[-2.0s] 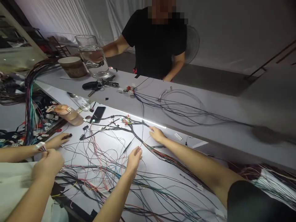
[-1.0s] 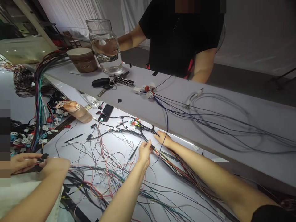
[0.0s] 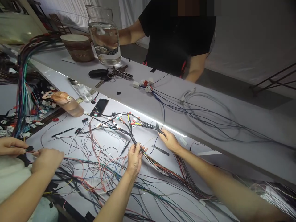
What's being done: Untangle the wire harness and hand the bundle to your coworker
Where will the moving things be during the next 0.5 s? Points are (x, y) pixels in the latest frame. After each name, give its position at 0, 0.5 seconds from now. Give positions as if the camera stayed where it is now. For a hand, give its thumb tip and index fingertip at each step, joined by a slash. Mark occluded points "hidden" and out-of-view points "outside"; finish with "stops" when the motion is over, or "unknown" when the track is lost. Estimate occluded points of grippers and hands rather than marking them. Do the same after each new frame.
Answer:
black-taped multicolor wire bundle: (162, 133) (166, 139)
right hand: (160, 133)/(159, 134) (162, 139)/(161, 140)

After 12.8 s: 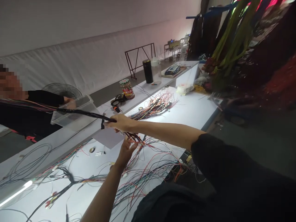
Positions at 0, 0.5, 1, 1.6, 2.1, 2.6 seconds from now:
black-taped multicolor wire bundle: (107, 119) (82, 115) (78, 115) (76, 114) (26, 77) hidden
thin red wire: (142, 147) (124, 144) (108, 140) (111, 142) (139, 172) (134, 159)
left hand: (137, 143)/(134, 136) (115, 148)/(113, 145) (107, 153)/(102, 150) (111, 151)/(108, 156) (133, 169)/(136, 174) (125, 148)/(129, 149)
right hand: (101, 124)/(109, 127) (85, 121)/(90, 120) (85, 119)/(88, 117) (82, 121)/(83, 120) (23, 84)/(43, 85) (124, 110)/(119, 99)

